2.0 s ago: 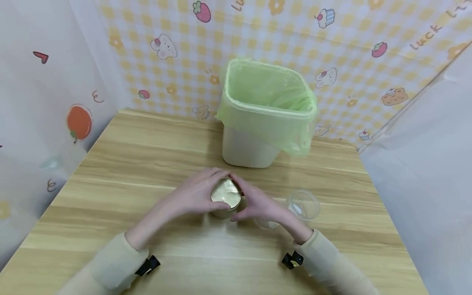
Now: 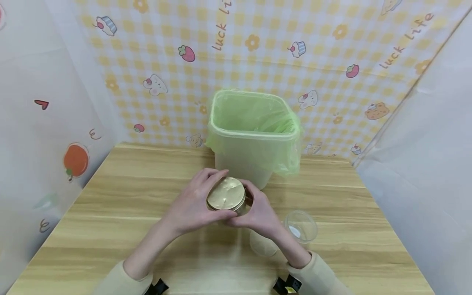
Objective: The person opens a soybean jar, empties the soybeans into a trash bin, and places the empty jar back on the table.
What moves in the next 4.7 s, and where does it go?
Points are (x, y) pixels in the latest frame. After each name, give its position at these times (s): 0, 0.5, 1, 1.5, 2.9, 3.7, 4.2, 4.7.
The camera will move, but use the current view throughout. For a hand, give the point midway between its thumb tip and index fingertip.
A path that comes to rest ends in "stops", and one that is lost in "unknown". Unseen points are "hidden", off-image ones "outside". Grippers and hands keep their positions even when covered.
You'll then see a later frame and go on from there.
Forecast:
clear plastic soybean jar: (232, 208) (240, 203) (240, 205) (235, 215) (237, 208) (237, 212) (237, 208) (234, 212)

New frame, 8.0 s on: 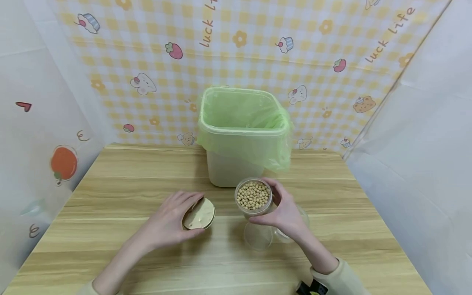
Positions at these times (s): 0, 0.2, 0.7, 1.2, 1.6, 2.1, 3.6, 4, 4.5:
clear plastic soybean jar: (254, 199) (258, 198) (267, 196) (281, 188) (291, 181) (297, 170) (303, 105) (295, 93) (284, 86)
gold metal jar lid: (199, 214) (196, 215) (192, 219) (190, 222) stops
left hand: (200, 213) (197, 215) (192, 218) (190, 222) (190, 224) (193, 206) (199, 129) (200, 122) (199, 124)
right hand: (252, 201) (256, 200) (266, 198) (279, 190) (288, 184) (295, 170) (300, 100) (291, 87) (279, 79)

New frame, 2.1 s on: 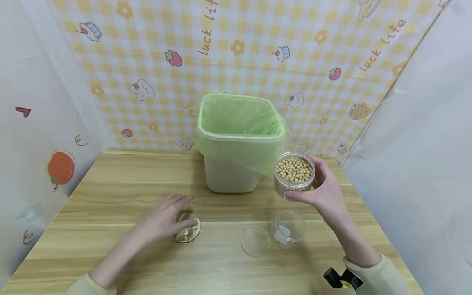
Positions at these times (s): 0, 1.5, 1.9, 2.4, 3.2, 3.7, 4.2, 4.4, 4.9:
clear plastic soybean jar: (294, 175) (299, 112) (291, 100) (280, 93) (265, 91) (262, 92) (259, 93) stops
left hand: (190, 211) (197, 135) (198, 127) stops
right hand: (291, 175) (296, 107) (287, 94) (276, 86) (260, 87) (257, 89) (253, 91) stops

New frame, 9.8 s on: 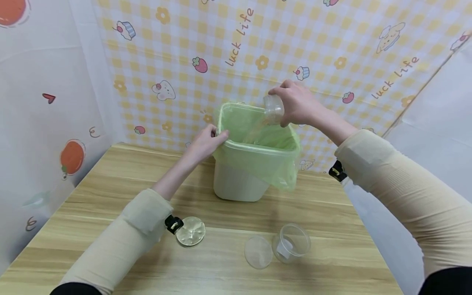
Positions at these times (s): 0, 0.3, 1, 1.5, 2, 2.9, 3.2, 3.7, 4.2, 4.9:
clear plastic soybean jar: (277, 108) (276, 108) (273, 108) (274, 110) (275, 110) (290, 113) (292, 120) (283, 147) (267, 171) (243, 203)
right hand: (274, 108) (274, 108) (273, 101) (266, 106) (268, 105) (287, 112) (288, 120) (280, 146) (264, 173) (241, 205)

